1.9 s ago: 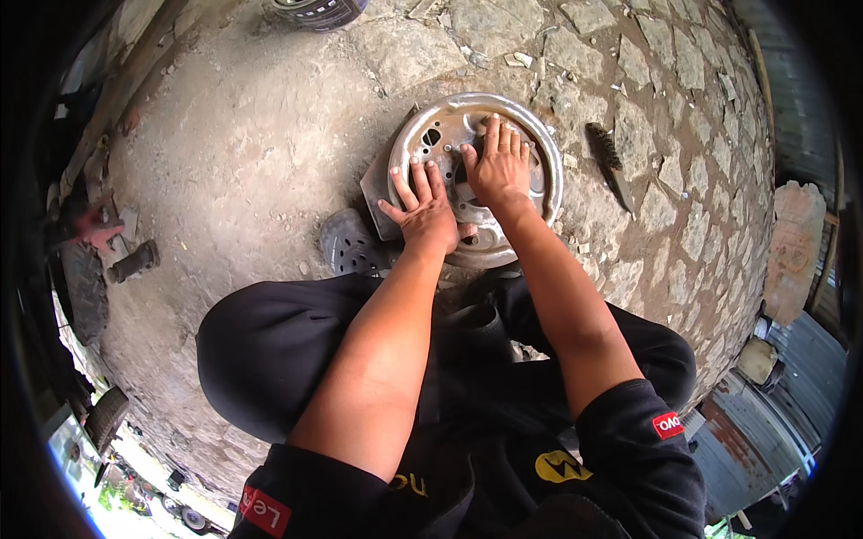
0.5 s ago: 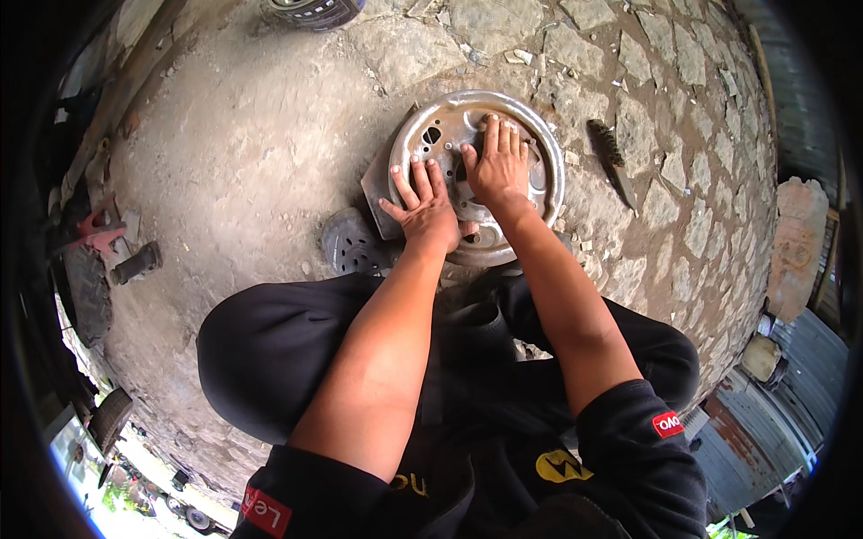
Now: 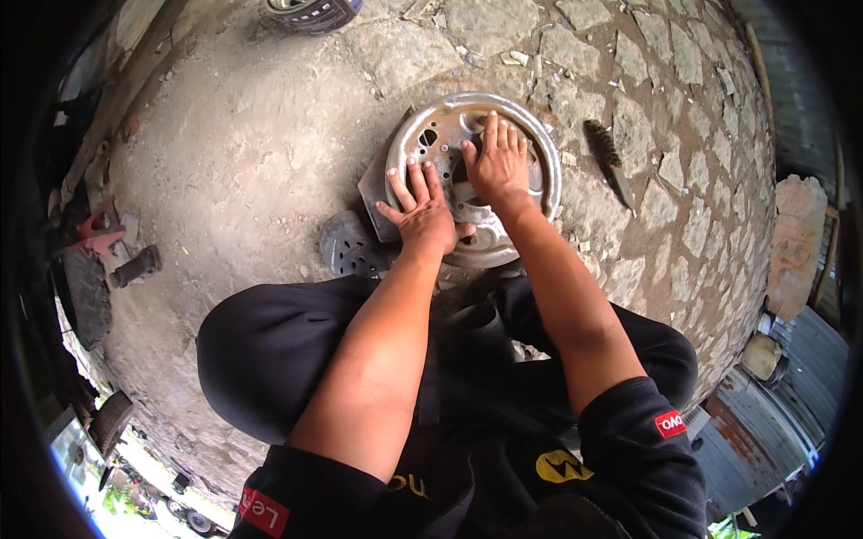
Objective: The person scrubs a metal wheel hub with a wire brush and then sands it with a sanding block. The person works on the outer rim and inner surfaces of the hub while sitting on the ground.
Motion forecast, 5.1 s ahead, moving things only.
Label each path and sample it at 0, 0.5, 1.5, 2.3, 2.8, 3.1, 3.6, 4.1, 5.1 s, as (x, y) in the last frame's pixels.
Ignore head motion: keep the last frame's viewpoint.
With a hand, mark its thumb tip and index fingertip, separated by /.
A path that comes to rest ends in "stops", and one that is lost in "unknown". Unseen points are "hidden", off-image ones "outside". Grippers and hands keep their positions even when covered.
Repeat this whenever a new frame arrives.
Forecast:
small brown sanding block: (484, 125) (490, 134) (501, 151) (493, 141) (494, 149) (495, 151) (514, 146) (498, 148) (503, 150)
right hand: (465, 142)/(494, 112) (463, 158)/(494, 126) (495, 164)/(508, 144) (478, 158)/(503, 130) (477, 168)/(506, 139) (478, 169)/(508, 141) (507, 174)/(511, 148) (490, 164)/(505, 138) (496, 159)/(500, 141)

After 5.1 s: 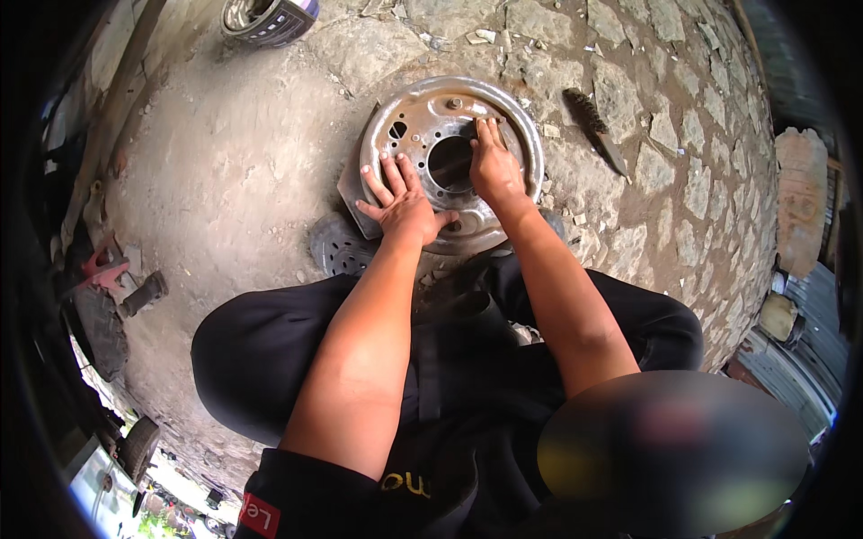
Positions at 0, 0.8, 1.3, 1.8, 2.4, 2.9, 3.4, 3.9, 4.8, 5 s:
small brown sanding block: (483, 127) (486, 110) (480, 122) (483, 114) (485, 109) (479, 122) (486, 106) (482, 124) stops

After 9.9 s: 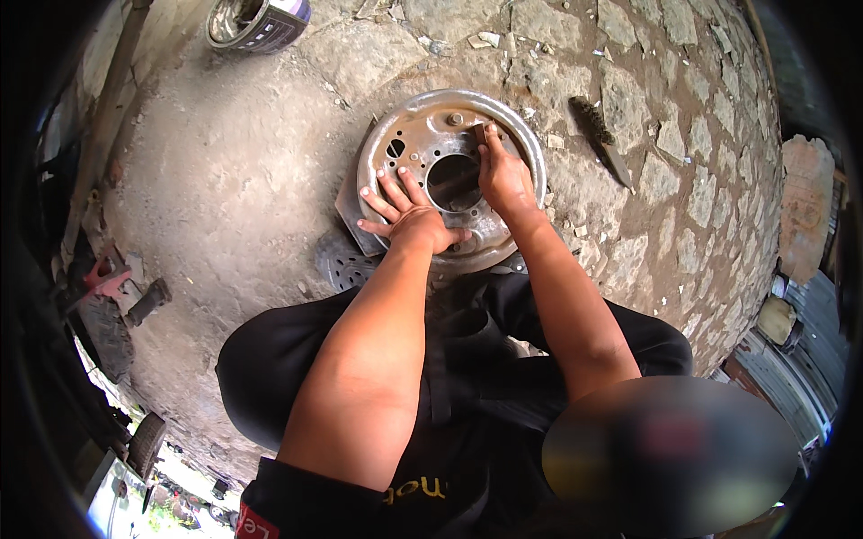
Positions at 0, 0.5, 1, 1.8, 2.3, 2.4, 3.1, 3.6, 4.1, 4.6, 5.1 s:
small brown sanding block: (480, 133) (480, 149) (479, 131) (482, 152) (480, 131) (482, 146) (484, 149) (481, 131) (483, 146) (481, 132) (487, 142)

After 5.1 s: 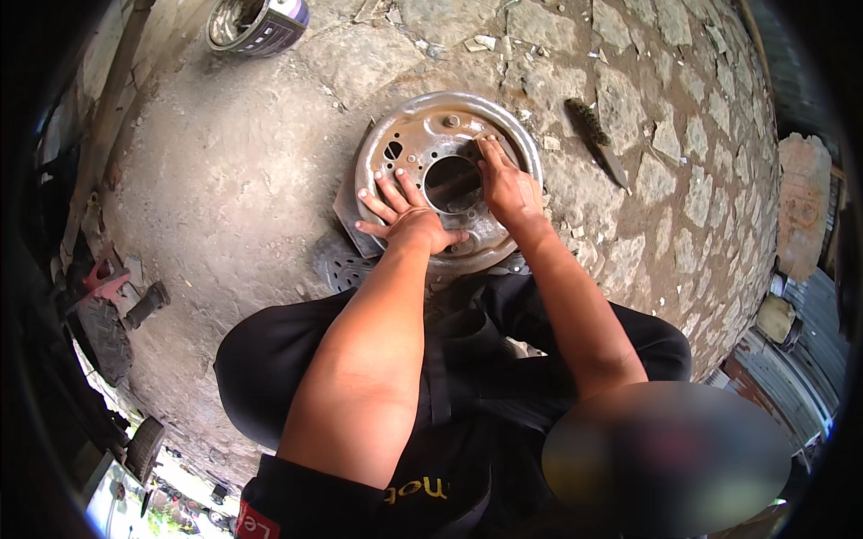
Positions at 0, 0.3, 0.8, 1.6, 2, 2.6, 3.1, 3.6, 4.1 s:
small brown sanding block: (483, 144) (475, 143) (478, 150) (473, 142) (475, 144) (592, 108) hidden hidden hidden
wooden-handled wire brush: (596, 141) (596, 141) (596, 141) (596, 141) (596, 141) (596, 141) (586, 135) (542, 142) (491, 179)
right hand: (479, 166)/(477, 139) (479, 174)/(477, 141) (478, 178)/(480, 143) (483, 168)/(479, 139) (484, 169)/(478, 143) (579, 117)/(586, 114) (601, 163)/(615, 148) (582, 171)/(582, 135) (525, 212)/(520, 179)

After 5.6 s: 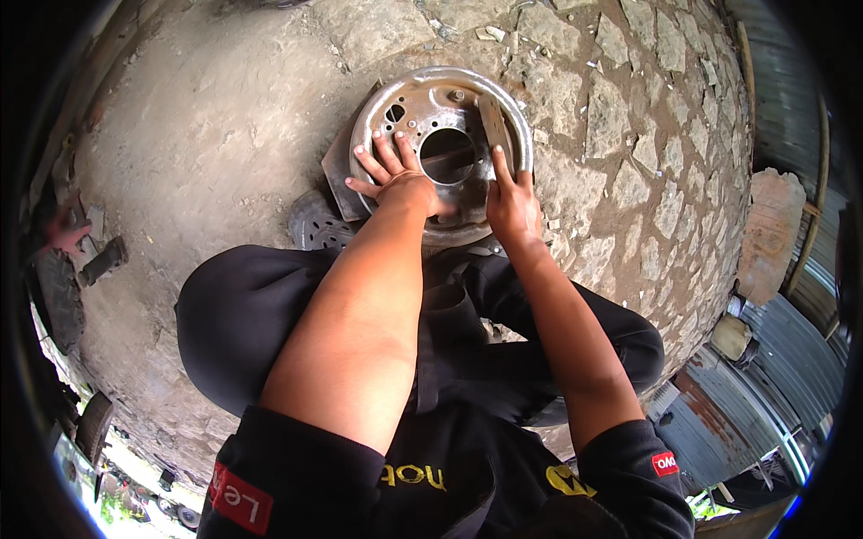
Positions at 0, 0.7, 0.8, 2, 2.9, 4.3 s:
wooden-handled wire brush: (498, 137) (492, 125) (489, 126) (505, 133) (508, 135) (575, 155)
right hand: (493, 186)/(497, 148) (498, 174)/(498, 136) (502, 172)/(502, 133) (509, 173)/(512, 143) (519, 180)/(521, 147) (565, 176)/(584, 158)

